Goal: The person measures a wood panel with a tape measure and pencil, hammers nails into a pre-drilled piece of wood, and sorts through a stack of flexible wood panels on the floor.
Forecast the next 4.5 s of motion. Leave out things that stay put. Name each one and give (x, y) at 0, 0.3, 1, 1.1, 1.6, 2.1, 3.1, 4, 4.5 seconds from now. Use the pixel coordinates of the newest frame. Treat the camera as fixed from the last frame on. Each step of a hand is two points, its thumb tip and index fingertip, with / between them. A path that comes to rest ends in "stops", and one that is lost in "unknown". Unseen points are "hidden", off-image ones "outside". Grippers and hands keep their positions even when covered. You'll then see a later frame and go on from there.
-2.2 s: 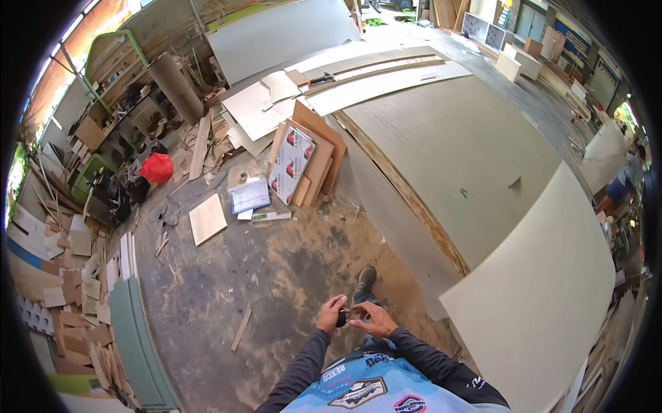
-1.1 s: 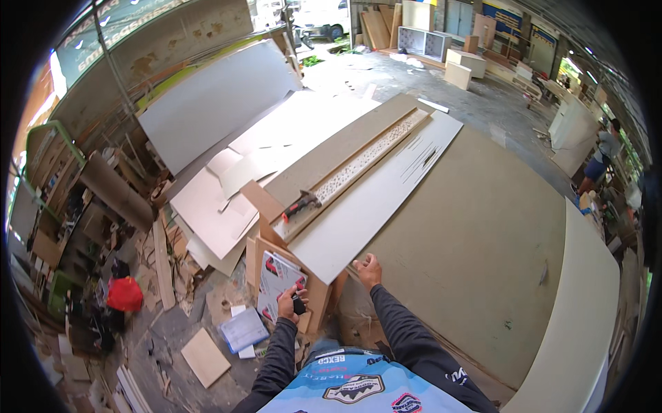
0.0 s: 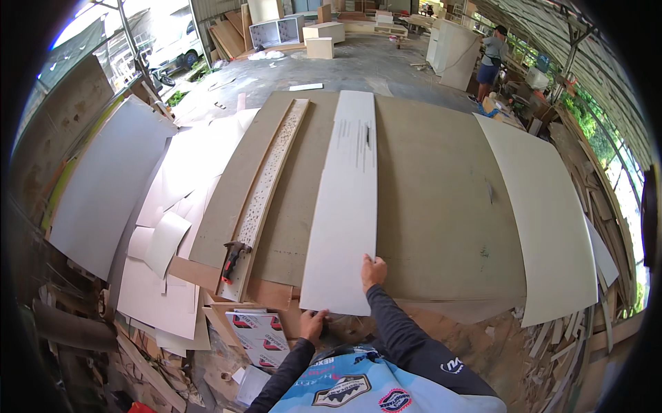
black tape measure: (346, 335) (362, 329) (360, 270) (370, 255) (369, 242) stops
claw hammer with red and black handle: (232, 259) (232, 259) (232, 259) (232, 259) (238, 256) (296, 285) (259, 292) (330, 271) (318, 287)
narrow white laminate strip with saw cuts: (346, 186) (396, 189) (388, 186) stops
T-shaped wooden fence with nail holes: (264, 186) (264, 186) (264, 186) (264, 186) (264, 186) (264, 186) (261, 181) (311, 204) (311, 204)
left hand: (325, 311)/(327, 314) (371, 311)/(372, 314) (332, 285)/(325, 283) (292, 282)/(279, 277) (243, 264)/(235, 261) (282, 301)/(279, 276) (245, 276)/(232, 265) (296, 306)/(302, 300) (303, 292)/(305, 273)
right hand: (366, 254)/(370, 260) (419, 259)/(422, 262) (352, 276)/(363, 259) (361, 261)/(375, 243) (332, 259)/(341, 244) (286, 289)/(281, 293) (255, 298)/(257, 292) (322, 280)/(325, 276) (320, 279)/(317, 286)

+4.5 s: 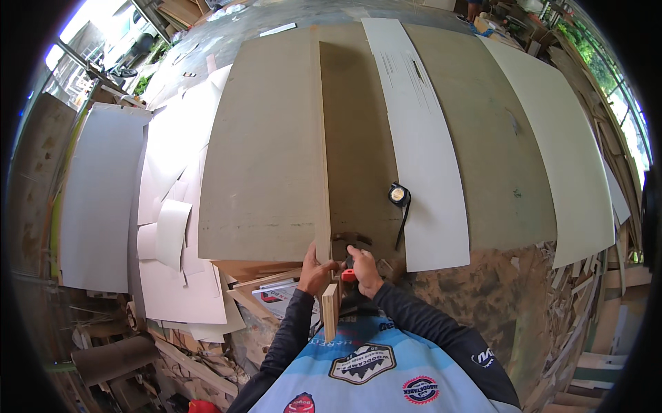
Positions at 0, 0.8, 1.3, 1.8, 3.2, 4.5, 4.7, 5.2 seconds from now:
claw hammer with red and black handle: (351, 256) (340, 246) (350, 250) (335, 242) (315, 188) (339, 147) (311, 150) (327, 146)
T-shaped wooden fence with nail holes: (322, 160) (315, 162) (317, 158) (305, 167) (293, 192) (293, 200) stops
left hand: (335, 266)/(332, 242) (329, 268)/(330, 258) (322, 269)/(324, 260) (307, 272)/(307, 253) (297, 330)/(293, 304) (297, 367)/(295, 346) stops
right hand: (350, 245)/(348, 253) (341, 235)/(340, 243) (354, 235)/(348, 242) (336, 231)/(334, 241) (319, 180)/(316, 190) (340, 138)/(333, 146) (312, 144)/(314, 156) (330, 137)/(322, 146)

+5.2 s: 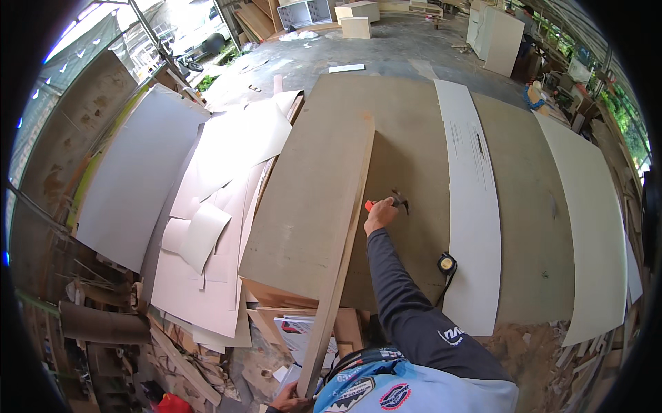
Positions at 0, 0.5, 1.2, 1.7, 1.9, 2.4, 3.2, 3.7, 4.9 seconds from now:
black tape measure: (447, 264) (447, 264) (439, 260) (483, 249) (490, 259) (486, 270) (369, 281) (298, 302) (528, 324)
claw hammer with red and black handle: (387, 203) (375, 197) (442, 253) (504, 244) (511, 257) (502, 269) (384, 269) (337, 245) (327, 250)
T-shaped wooden fence with nail holes: (342, 248) (329, 245) (365, 204) (380, 204) (379, 198) (390, 191) stops
left hand: (307, 402)/(305, 380) (299, 396)/(296, 377) (368, 318)/(360, 284) (387, 315)/(377, 291) (386, 310)/(378, 284) (392, 295)/(385, 267) (367, 272)/(375, 275) (280, 297)/(296, 293) (476, 315)/(472, 314)
right hand: (389, 195)/(381, 202) (370, 195)/(371, 201) (432, 267)/(448, 252) (485, 247)/(491, 245) (493, 255)/(499, 260) (486, 268)/(493, 274) (380, 280)/(384, 268) (332, 261)/(342, 245) (516, 327)/(521, 314)

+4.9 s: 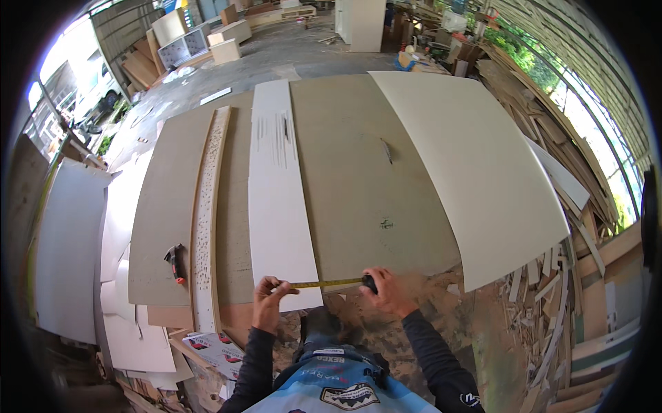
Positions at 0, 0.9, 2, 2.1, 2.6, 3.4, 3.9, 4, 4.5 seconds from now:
black tape measure: (370, 283) (407, 243) (393, 205) (394, 202) (420, 164) (432, 161) stops
T-shaped wooden fence with nail holes: (206, 206) (211, 205) (192, 208) (192, 208) (192, 208) (192, 208) (192, 208) (192, 208) (186, 212)
left hand: (284, 286)/(278, 285) (225, 266)/(200, 263) (327, 210)/(332, 194) (333, 208)/(338, 194) (302, 190)/(305, 189) (277, 182)/(279, 182) (275, 185)/(274, 181) (266, 189)/(262, 182) (195, 272)/(182, 284)
right hand: (364, 289)/(368, 273) (400, 239)/(401, 238) (389, 205)/(389, 202) (390, 203)/(390, 200) (419, 171)/(416, 166) (427, 167)/(425, 163) (426, 168)/(425, 163) (426, 167)/(425, 162) (430, 164)/(429, 162)

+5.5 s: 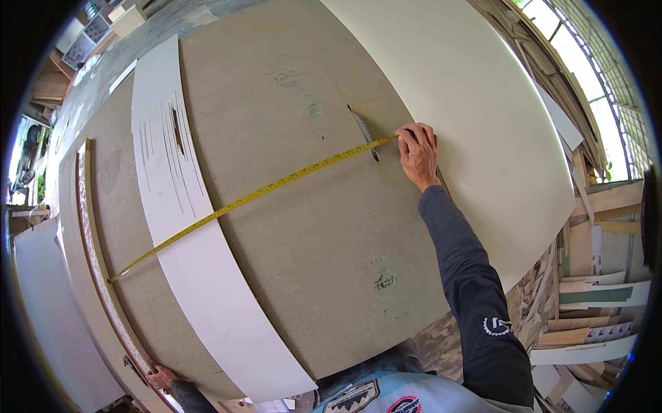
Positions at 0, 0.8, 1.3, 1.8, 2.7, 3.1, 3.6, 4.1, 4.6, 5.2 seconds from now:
black tape measure: (410, 136) (406, 137) (402, 135) (405, 136) (404, 137) (403, 137) (404, 137) (404, 138) (406, 136) (423, 240)
T-shaped wooden fence with nail holes: (101, 277) (96, 275) (95, 277) (98, 275) (98, 274) (98, 275) (98, 274) (100, 274) (105, 274) (111, 336)
left hand: (151, 361)/(149, 372) (148, 360)/(146, 373) (147, 363)/(140, 373) (147, 367)/(147, 374) (147, 360)/(148, 374) (146, 361)/(147, 372) (146, 358)/(148, 371) (146, 359)/(148, 369) (154, 353)/(150, 360) (223, 412)/outside
right hand: (404, 139)/(401, 135) (399, 140)/(395, 137) (395, 140)/(393, 135) (398, 141)/(394, 136) (397, 141)/(395, 137) (396, 141)/(394, 136) (397, 141)/(395, 137) (396, 142)/(394, 138) (398, 142)/(396, 135) (413, 232)/(414, 226)

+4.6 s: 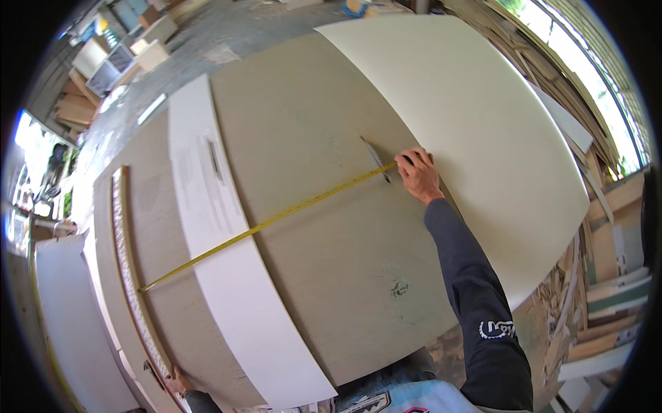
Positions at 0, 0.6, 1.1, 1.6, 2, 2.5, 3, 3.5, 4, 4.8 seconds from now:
black tape measure: (409, 160) (429, 250) (401, 335) outside outside outside (151, 392) stops
claw hammer with red and black handle: (153, 374) (153, 374) (153, 374) (153, 374) (153, 374) (144, 366) (134, 361) (161, 323) (127, 302) (126, 295)
T-shaped wooden fence with nail holes: (131, 286) (133, 341) (133, 341) (136, 330) (131, 352) (125, 336) (125, 336) (118, 328) (118, 327) (115, 321)
left hand: (173, 365)/(168, 372) outside outside (189, 412)/(194, 408) outside outside (161, 388)/(147, 385) (163, 353)/(143, 344) stops
right hand: (403, 166)/(401, 160) (421, 245)/(421, 240) (395, 327)/(398, 321) (298, 401)/(300, 392) outside (149, 384)/(139, 367) (130, 367)/(131, 361) (159, 342)/(162, 332) (124, 318)/(120, 307) (123, 308)/(125, 299)

